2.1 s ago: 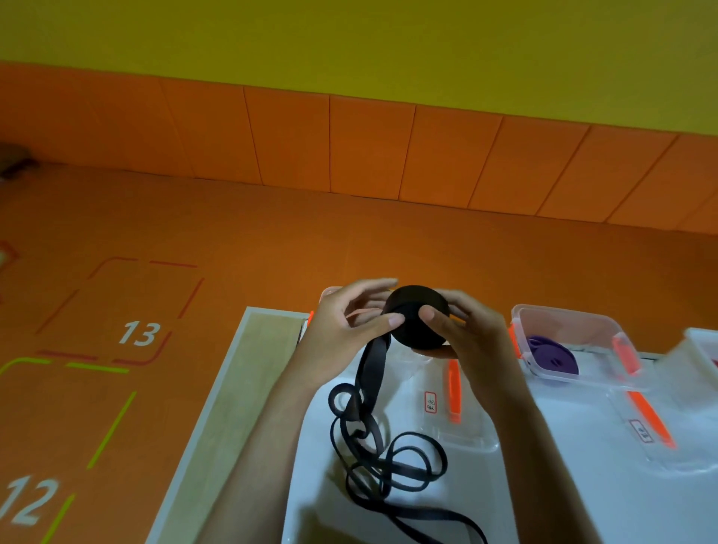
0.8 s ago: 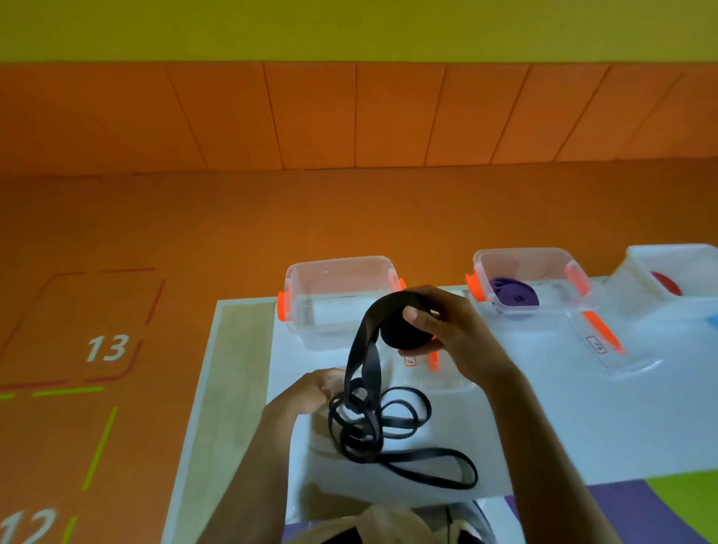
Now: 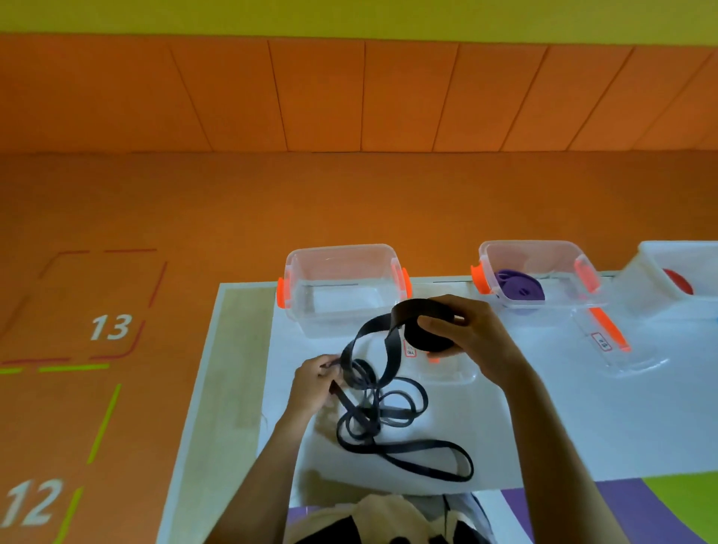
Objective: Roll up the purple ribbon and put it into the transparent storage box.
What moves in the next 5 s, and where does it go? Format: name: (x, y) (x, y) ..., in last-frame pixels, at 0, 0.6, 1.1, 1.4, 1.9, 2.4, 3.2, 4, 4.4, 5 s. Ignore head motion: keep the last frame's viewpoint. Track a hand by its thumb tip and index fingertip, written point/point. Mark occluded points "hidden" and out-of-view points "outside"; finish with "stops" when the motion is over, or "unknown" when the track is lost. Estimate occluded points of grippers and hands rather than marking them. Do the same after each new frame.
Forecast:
wide black ribbon: (426, 325) (423, 308) (436, 295) (435, 310) (442, 304) (417, 314) (433, 306) (421, 259) (426, 264) (456, 259)
narrow black ribbon: (387, 424) (373, 421) (376, 430) stops
left hand: (332, 367)/(340, 361) (299, 367)/(301, 369) (332, 389)/(326, 397) (334, 386)/(325, 411) (293, 393)/(314, 405) (334, 399)/(332, 424) (410, 327)/(406, 299) (371, 351)/(359, 341) (365, 360)/(368, 369) (336, 402)/(335, 393)
right hand: (422, 320)/(420, 303) (421, 301)/(416, 284) (443, 282)/(435, 269) (432, 302)/(429, 285) (440, 296)/(439, 281) (413, 312)/(412, 289) (431, 307)/(425, 275) (431, 247)/(423, 225) (431, 251)/(424, 231) (465, 241)/(458, 236)

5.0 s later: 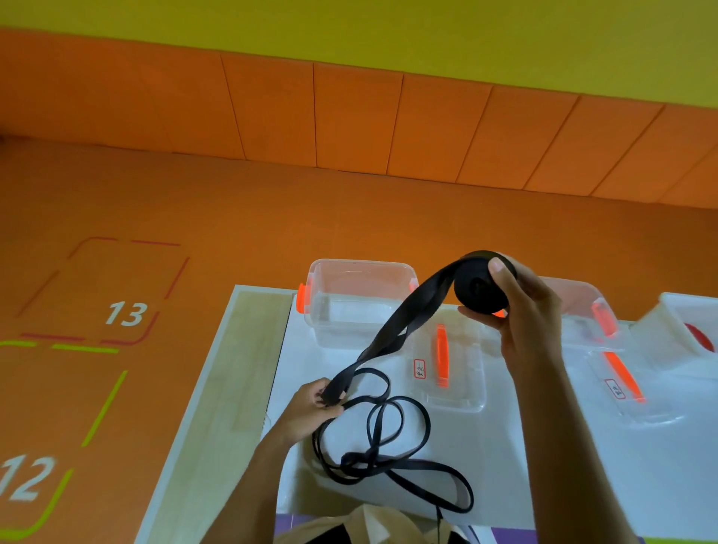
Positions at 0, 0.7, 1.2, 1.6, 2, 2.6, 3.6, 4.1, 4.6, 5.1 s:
wide black ribbon: (480, 284) (474, 285) (469, 291) (466, 291) (466, 294) (408, 310) (391, 305) (384, 308) (388, 298) (373, 307)
left hand: (344, 411)/(344, 403) (323, 397)/(315, 388) (269, 374)/(262, 374) (304, 412)/(300, 393) (290, 419)/(293, 400) (394, 320)/(392, 293) (372, 315)/(373, 285) (371, 315)/(373, 277) (370, 309)/(366, 270) (364, 308)/(365, 268)
right hand: (493, 267)/(486, 261) (485, 268)/(481, 262) (474, 276)/(474, 267) (471, 276)/(471, 266) (467, 283)/(468, 268) (406, 310)/(400, 288) (409, 314)/(408, 283) (409, 314)/(405, 291) (404, 316)/(405, 295) (390, 320)/(387, 297)

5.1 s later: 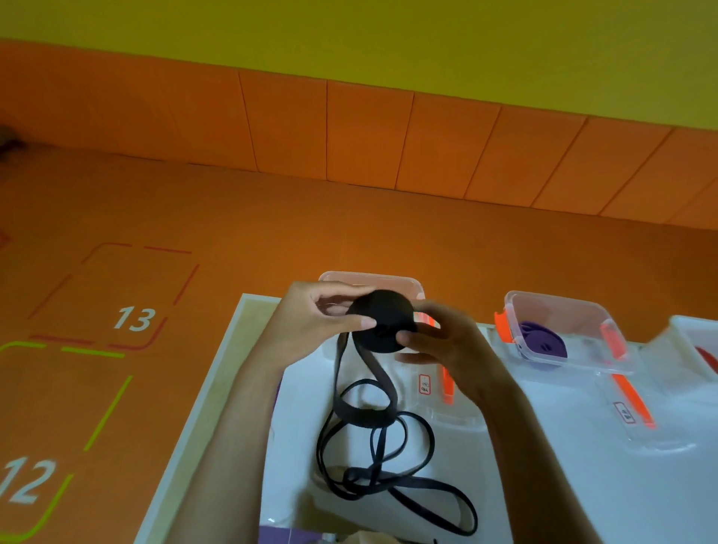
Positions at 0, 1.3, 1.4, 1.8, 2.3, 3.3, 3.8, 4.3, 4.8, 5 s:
wide black ribbon: (383, 321) (402, 310) (406, 318) (410, 316) (400, 325) (407, 338) (414, 326) (394, 311) (380, 298) (375, 307)
left hand: (374, 321)/(376, 283) (381, 300)/(387, 276) (386, 308)/(390, 286) (390, 306)/(396, 282) (379, 311)/(383, 290) (385, 319)/(376, 315) (385, 320)/(377, 320) (372, 308)/(365, 305) (366, 286)/(361, 284) (362, 297)/(358, 296)
right hand: (399, 334)/(396, 311) (412, 326)/(423, 275) (418, 322)/(417, 287) (429, 311)/(422, 306) (419, 334)/(418, 311) (424, 326)/(419, 321) (430, 325)/(431, 328) (408, 317)/(418, 301) (393, 298)/(399, 291) (387, 306)/(391, 298)

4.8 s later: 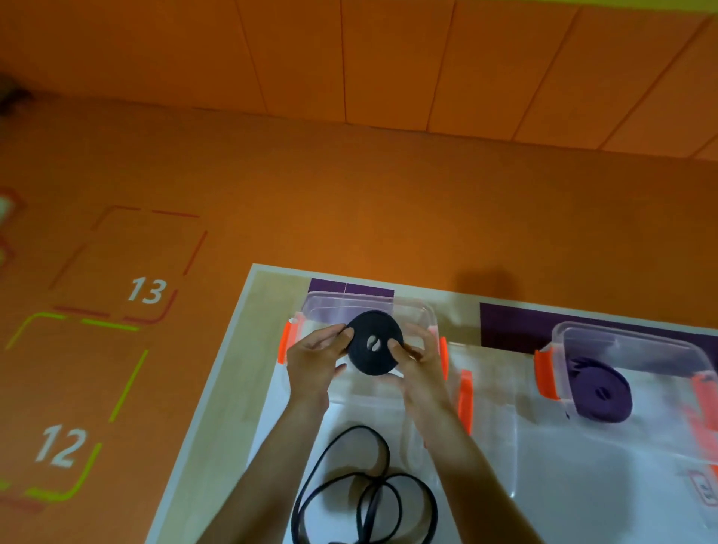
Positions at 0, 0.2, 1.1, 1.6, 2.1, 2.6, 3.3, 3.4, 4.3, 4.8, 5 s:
wide black ribbon: (372, 342) (370, 344) (364, 357) (365, 352) (361, 368) stops
narrow black ribbon: (368, 494) (368, 494) (368, 494) (368, 494) (368, 494) (372, 503) (371, 503) (371, 509) (371, 506) (374, 521) (375, 525)
left hand: (351, 331)/(345, 327) (351, 335)/(346, 332) (354, 339)/(348, 335) (346, 346)/(346, 340) (316, 466)/(324, 458) (295, 515)/(305, 509) (333, 524)/(325, 524) (343, 538)/(336, 536) (377, 493)/(371, 487) (378, 538)/(377, 528) (389, 539)/(384, 533)
right hand: (388, 346)/(399, 332) (385, 346)/(391, 333) (373, 362)/(386, 352) (377, 351)/(383, 339) (411, 490)/(408, 475) outside/(416, 541) (372, 516)/(365, 518) (373, 493)/(365, 493) outside/(385, 516) (422, 486)/(422, 478) (426, 490)/(429, 480)

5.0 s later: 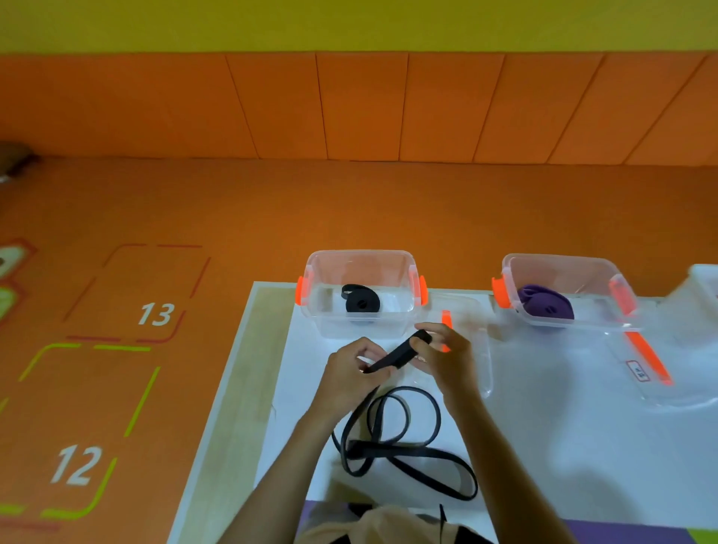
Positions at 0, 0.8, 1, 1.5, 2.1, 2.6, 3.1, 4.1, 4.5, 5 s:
narrow black ribbon: (385, 426) (389, 420) (392, 424) (392, 420) (393, 412) (393, 395) (393, 312) (396, 310) (392, 308) (394, 323)
left hand: (390, 370)/(386, 363) (404, 331)/(401, 322) (400, 331)/(399, 324) (391, 320)/(385, 319) (387, 338)/(383, 322) (388, 319)/(392, 305) (386, 311)/(387, 297) (396, 306)/(399, 281) (392, 306)/(389, 282) (387, 325)/(399, 294)
right hand: (414, 342)/(414, 329) (409, 318)/(412, 308) (405, 322)/(412, 316) (399, 315)/(387, 325) (399, 333)/(396, 330) (410, 328)/(409, 321) (402, 306)/(401, 306) (403, 310)/(406, 297) (401, 306)/(406, 293) (403, 327)/(406, 311)

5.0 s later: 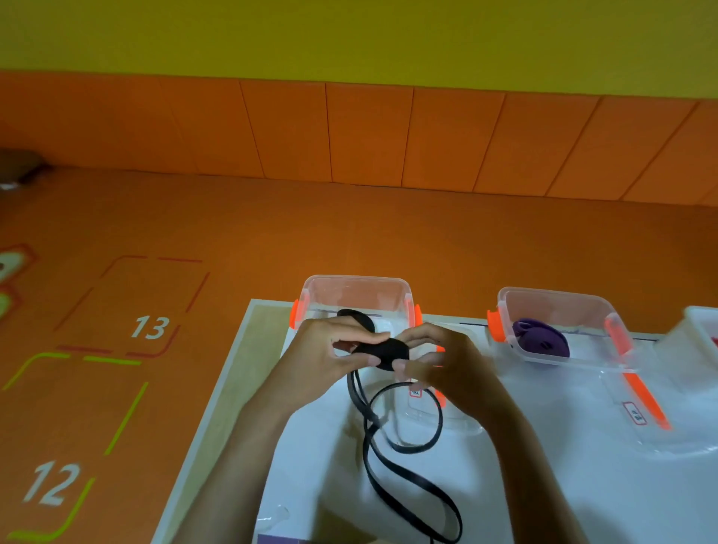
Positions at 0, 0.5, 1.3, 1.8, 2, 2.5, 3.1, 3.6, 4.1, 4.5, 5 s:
narrow black ribbon: (386, 353) (382, 358) (381, 345) (377, 327) (384, 330) (391, 324) (382, 339) (375, 347) (367, 362) (371, 377) (376, 360)
left hand: (377, 359)/(389, 329) (377, 358)/(380, 332) (368, 350)/(369, 319) (368, 327)/(369, 301) (376, 327)/(379, 301) (375, 325)/(375, 303) (370, 341)/(372, 326) (363, 347)/(361, 336) (360, 358)/(364, 339) (363, 372)/(368, 353) (367, 357)/(371, 341)
right hand: (393, 362)/(396, 346) (390, 365)/(395, 352) (387, 353)/(390, 350) (382, 337)/(384, 326) (387, 336)/(387, 323) (396, 324)/(397, 312) (389, 352)/(394, 340) (383, 361)/(389, 347) (383, 361)/(379, 345) (384, 374)/(379, 364) (393, 365)/(388, 353)

